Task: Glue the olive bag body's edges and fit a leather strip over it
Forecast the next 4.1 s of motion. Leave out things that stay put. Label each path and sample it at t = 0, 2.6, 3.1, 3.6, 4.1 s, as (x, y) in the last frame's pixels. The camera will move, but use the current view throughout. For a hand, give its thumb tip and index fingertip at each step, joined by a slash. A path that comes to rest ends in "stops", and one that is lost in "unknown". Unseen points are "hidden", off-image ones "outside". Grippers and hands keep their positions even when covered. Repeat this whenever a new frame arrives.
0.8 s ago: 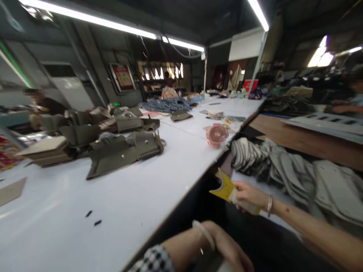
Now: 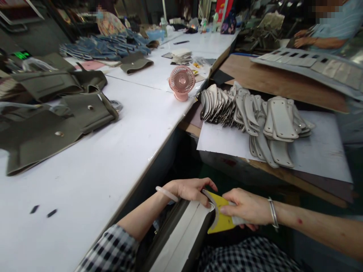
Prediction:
yellow notched scraper tool: (226, 214) hidden (187, 181) (197, 185) (212, 190)
olive bag body with white lining: (179, 238) (176, 255) (185, 235) (189, 238) (187, 242)
left hand: (211, 213)/(217, 192) (191, 197)/(197, 194) (192, 193)/(198, 201) (192, 194)/(197, 200) (191, 194)/(182, 182)

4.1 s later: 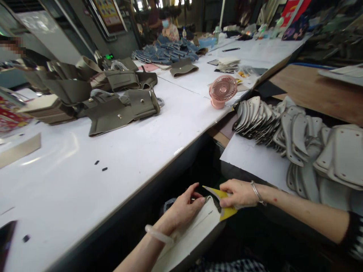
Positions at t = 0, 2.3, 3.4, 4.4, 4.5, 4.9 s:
yellow notched scraper tool: (227, 202) (177, 216) (133, 242) (145, 236) (147, 236) (155, 244)
olive bag body with white lining: (190, 238) (191, 228) hidden (163, 259) (165, 260) (172, 271)
left hand: (204, 198)/(198, 184) (149, 230)/(158, 223) unknown
right hand: (220, 201)/(228, 200) (164, 213)/(178, 202) outside/(134, 243) (122, 260)/(141, 241) (124, 258)/(142, 241) (131, 254)/(154, 240)

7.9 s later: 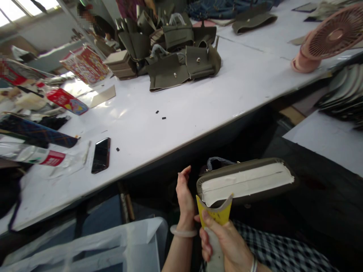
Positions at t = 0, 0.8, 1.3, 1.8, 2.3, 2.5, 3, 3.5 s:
yellow notched scraper tool: (215, 225) (224, 216) (232, 177) (238, 146) (243, 121) (230, 108) (221, 108) (222, 107)
left hand: (182, 173)/(193, 168) (205, 167)/(217, 173) (226, 169)/(216, 152) (213, 158)/(202, 143) (203, 206)/(197, 184) (206, 207)/(196, 184) (206, 205)/(196, 184) (203, 199)/(195, 184)
right hand: (205, 209)/(196, 221) (208, 205)/(206, 224) unknown

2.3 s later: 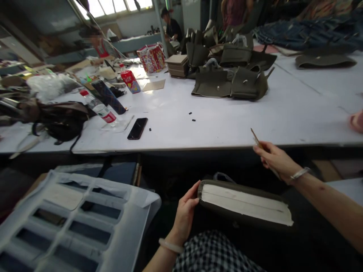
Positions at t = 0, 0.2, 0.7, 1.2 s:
yellow notched scraper tool: (264, 151) (257, 135) (248, 132) (250, 131)
right hand: (253, 147)/(254, 145) (248, 136)/(256, 130) (242, 132)/(248, 124) (252, 134)/(252, 128)

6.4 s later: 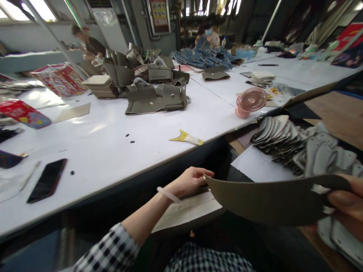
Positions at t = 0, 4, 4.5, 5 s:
olive bag body with white lining: (187, 213) (182, 198) (184, 199) (186, 199)
olive leather strip with four studs: (275, 200) (183, 210) (183, 210) (187, 209)
left hand: (212, 179)/(216, 177) (150, 212)/(145, 228) unknown
right hand: (321, 189)/(309, 186) (215, 188)/(222, 200) stops

